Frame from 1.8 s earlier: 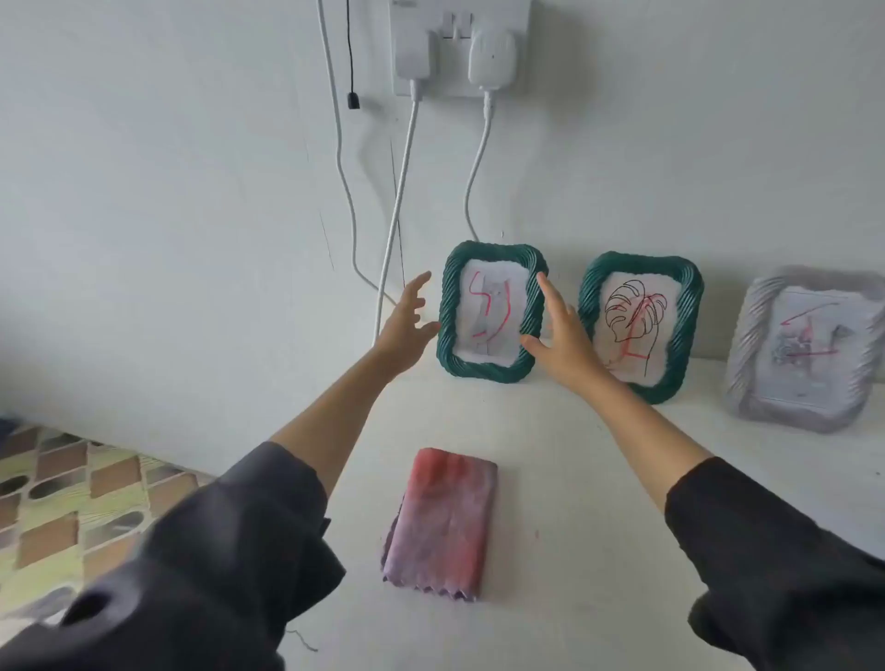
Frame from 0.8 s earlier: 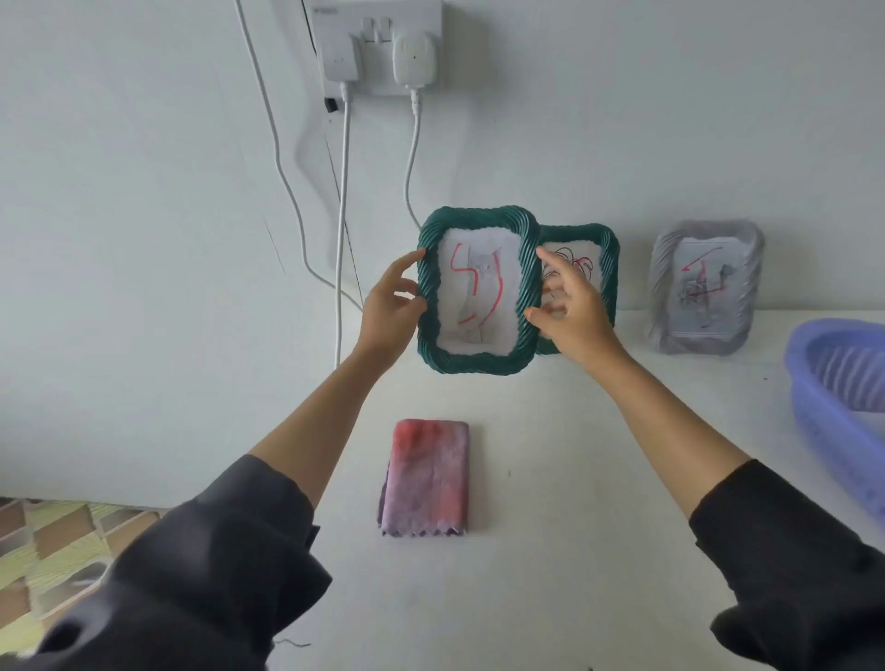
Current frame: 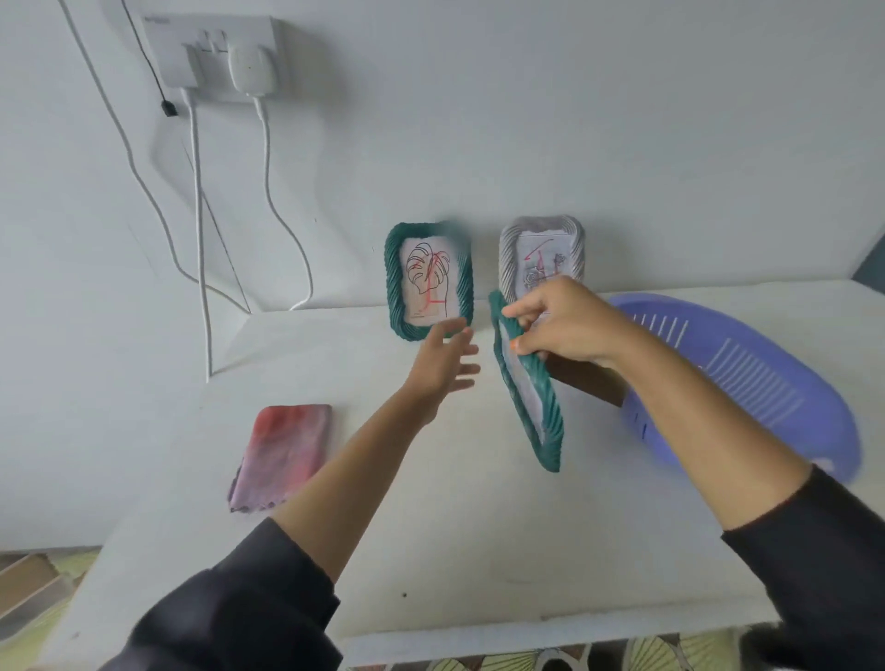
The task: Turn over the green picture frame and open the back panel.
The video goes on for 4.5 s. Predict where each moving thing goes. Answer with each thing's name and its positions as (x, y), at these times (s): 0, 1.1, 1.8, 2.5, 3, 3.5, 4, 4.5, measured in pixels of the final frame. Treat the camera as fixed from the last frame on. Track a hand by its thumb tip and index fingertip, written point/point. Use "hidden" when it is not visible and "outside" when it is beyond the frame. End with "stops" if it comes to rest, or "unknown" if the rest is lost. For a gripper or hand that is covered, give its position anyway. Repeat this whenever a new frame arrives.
green picture frame: (527, 380) (486, 440) stops
brown cardboard back panel: (578, 376) (482, 438) stops
left hand: (469, 331)/(469, 325) (419, 406)/(427, 404) (439, 384)/(440, 386) (441, 381)/(441, 381) (438, 381)/(438, 377) (440, 434)/(439, 425) (452, 504)/(448, 478) (452, 503)/(453, 482)
right hand: (514, 347)/(503, 308) (491, 439)/(488, 413) (509, 383)/(502, 384) (506, 381)/(506, 382) (506, 379)/(501, 381) (526, 447)/(520, 441) (530, 512)/(529, 479) (530, 508)/(527, 488)

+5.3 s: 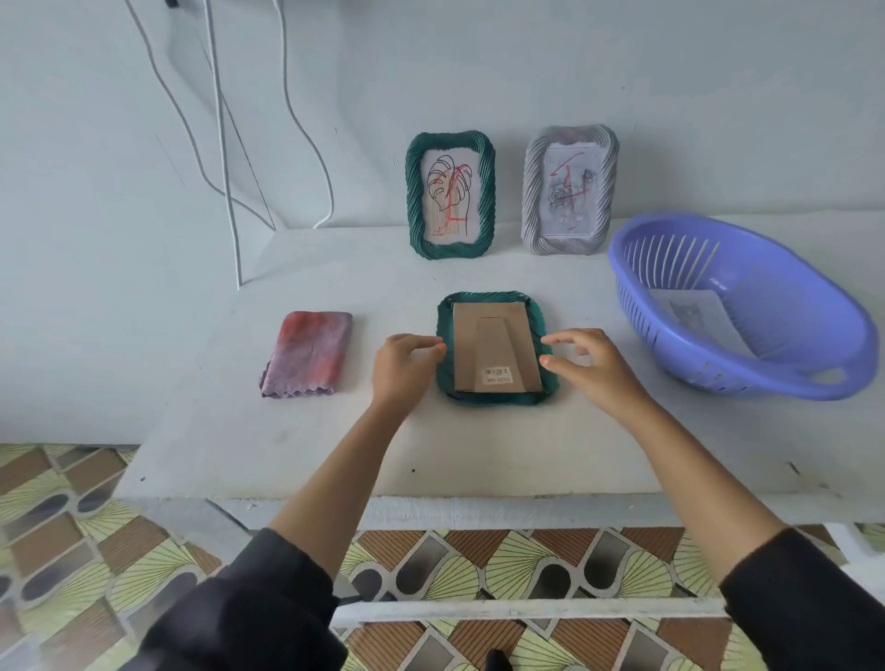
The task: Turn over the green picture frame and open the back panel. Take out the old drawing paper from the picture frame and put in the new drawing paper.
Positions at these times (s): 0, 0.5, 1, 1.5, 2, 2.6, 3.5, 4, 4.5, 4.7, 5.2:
brown cardboard back panel: (495, 347) (495, 347) (495, 339) (494, 340) (391, 322) (399, 338) (388, 343) stops
white drawing paper with faint sketch: hidden hidden (471, 383) (471, 383) (471, 383) (471, 383) (490, 345) (514, 292) (616, 336) (624, 337) (624, 353)
left hand: (441, 345)/(445, 341) (446, 335)/(456, 344) (455, 328)/(465, 335) (465, 330)/(457, 318) (357, 323)/(354, 310) (376, 333)/(378, 337) (463, 342)/(448, 328) (478, 293)/(480, 292) (585, 334)/(572, 321) (599, 332)/(586, 320) (613, 294)/(582, 296)
right hand: (542, 361)/(537, 344) (528, 339)/(528, 320) (530, 338)/(529, 320) (533, 335)/(531, 318) (531, 340)/(524, 324) (532, 341)/(525, 325) (531, 337)/(525, 319) (647, 319)/(663, 267) (684, 306)/(679, 285) (684, 307)/(688, 296) (693, 293)/(696, 280)

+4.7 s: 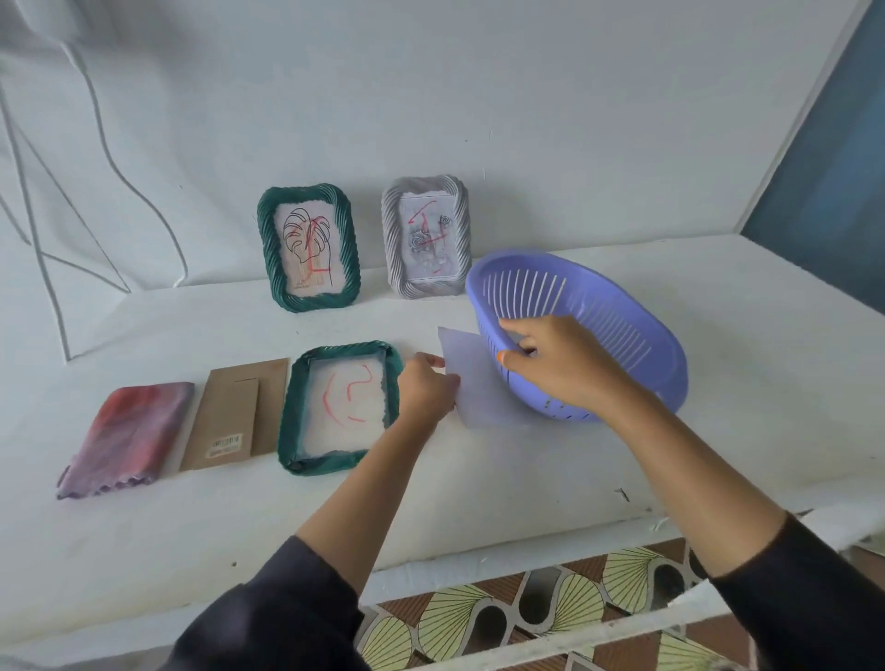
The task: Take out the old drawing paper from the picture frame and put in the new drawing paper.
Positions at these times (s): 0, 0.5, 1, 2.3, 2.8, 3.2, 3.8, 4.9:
brown cardboard back panel: (236, 412) (236, 412) (236, 412) (236, 412) (236, 412) (236, 412) (248, 407) (307, 369)
drawing paper with gray cat: (522, 358) (522, 358) (550, 361) (296, 396) (285, 408) (276, 404) (236, 417) (236, 417)
left hand: (451, 377)/(442, 365) (458, 338)/(437, 341) (490, 327)/(474, 303) (313, 379)/(313, 392) (313, 406)/(302, 387) (318, 405)/(311, 386) (248, 401)/(208, 393) (289, 360)/(275, 339)
right hand: (506, 351)/(516, 338) (512, 337)/(525, 321) (576, 388)/(594, 377) (383, 386)/(392, 369) (375, 404)/(383, 391) (375, 406)/(379, 385) (373, 404)/(378, 383) (373, 357)/(371, 339)

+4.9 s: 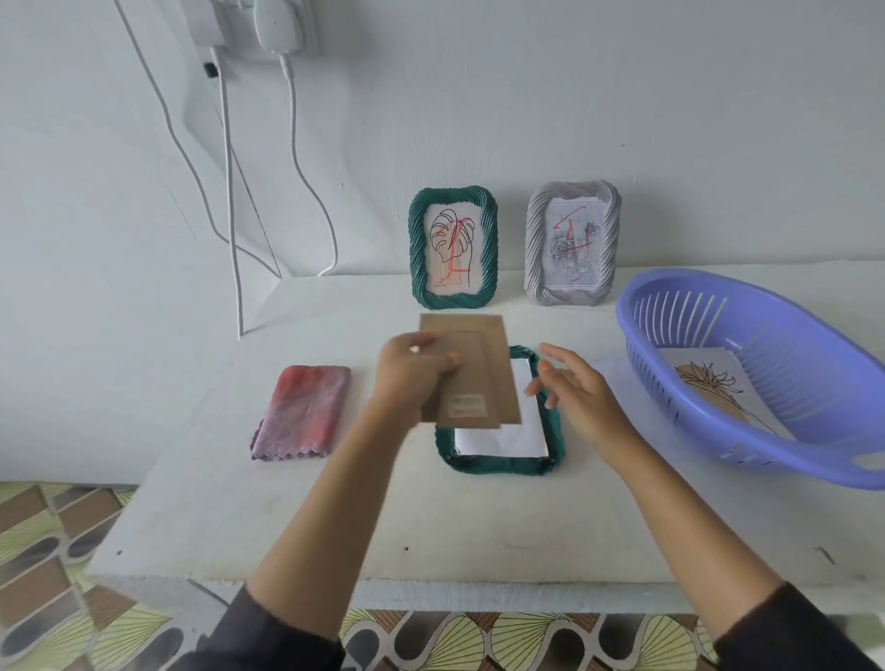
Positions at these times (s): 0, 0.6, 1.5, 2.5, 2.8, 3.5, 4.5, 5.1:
brown cardboard back panel: (469, 369) (505, 396) (500, 405) stops
left hand: (458, 359)/(439, 336) (496, 378)/(473, 379) (492, 388)/(466, 397) (459, 380)/(457, 393) (449, 413)/(436, 406) (453, 428)/(450, 426) (467, 461)/(469, 448) (467, 460)/(464, 452)
right hand: (537, 365)/(531, 345) (539, 391)/(527, 375) (533, 396)/(528, 376) (551, 385)/(542, 383) (550, 424)/(555, 434) (539, 432)/(540, 440) (540, 458)/(538, 449) (542, 454)/(548, 453)

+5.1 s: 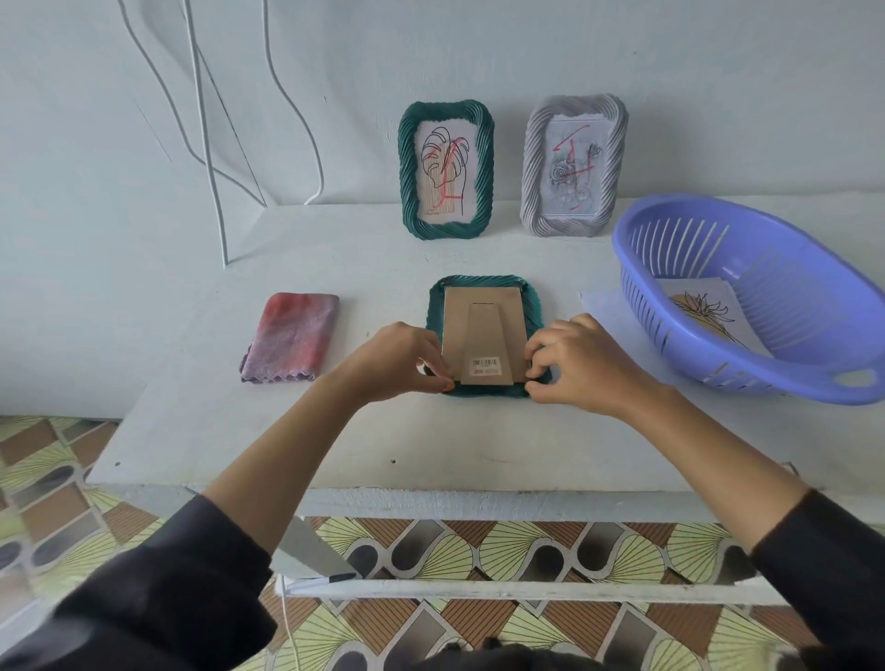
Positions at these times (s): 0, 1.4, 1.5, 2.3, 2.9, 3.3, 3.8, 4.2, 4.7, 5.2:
green picture frame: (485, 336) (485, 336) (485, 336) (485, 336) (485, 336) (485, 336) (518, 312) (469, 315) (465, 342) (462, 346)
brown cardboard back panel: (484, 335) (484, 335) (484, 335) (484, 335) (484, 335) (484, 335) (517, 311) (460, 335) hidden hidden
left hand: (454, 383)/(451, 377) (440, 284)/(441, 275) (446, 276)/(447, 268) (448, 278)/(452, 282) (445, 268)/(447, 273) (425, 320)/(432, 308) (451, 290)/(455, 280) (443, 240)/(442, 247) (424, 331)/(422, 325) (426, 330)/(420, 323)
right hand: (528, 378)/(534, 377) (533, 284)/(530, 281) (524, 281)/(524, 281) (527, 282)/(516, 288) (527, 277)/(517, 278) (539, 333)/(535, 310) (577, 282)/(575, 273) (461, 254)/(443, 249) (509, 334)/(518, 304) (511, 335)/(521, 304)

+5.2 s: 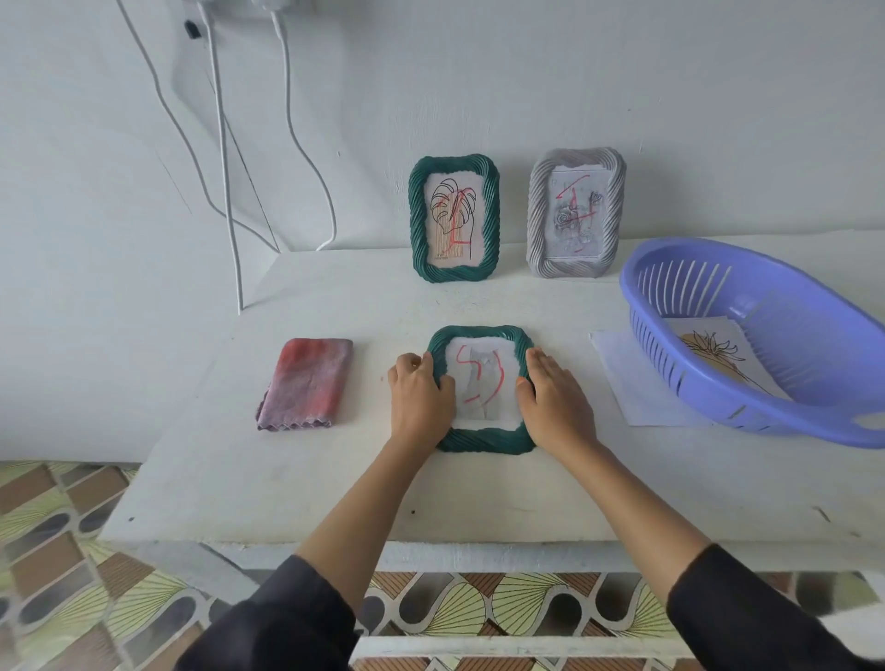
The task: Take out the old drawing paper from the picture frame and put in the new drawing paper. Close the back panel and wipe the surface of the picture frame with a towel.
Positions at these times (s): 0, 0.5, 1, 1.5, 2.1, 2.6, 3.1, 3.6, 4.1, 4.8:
folded pink and purple towel: (306, 383) (311, 373) (341, 355) (514, 334) (487, 375) (495, 391) (489, 379) (483, 362) (497, 393) (503, 343)
left hand: (440, 373)/(433, 365) (355, 368)/(292, 354) (362, 306)/(336, 325) (462, 307)/(452, 285) (432, 366)/(432, 335) (433, 361)/(432, 336) (434, 363)/(429, 337) (430, 367)/(429, 334) (432, 364)/(430, 336) (512, 316)/(470, 284)
right hand: (525, 376)/(532, 346) (525, 375)/(533, 345) (498, 343)/(530, 310) (502, 319)/(493, 314) (493, 388)/(455, 371) (520, 396)/(466, 385) (506, 384)/(459, 374) (498, 372)/(449, 356) (516, 394)/(464, 384) (507, 316)/(486, 328)

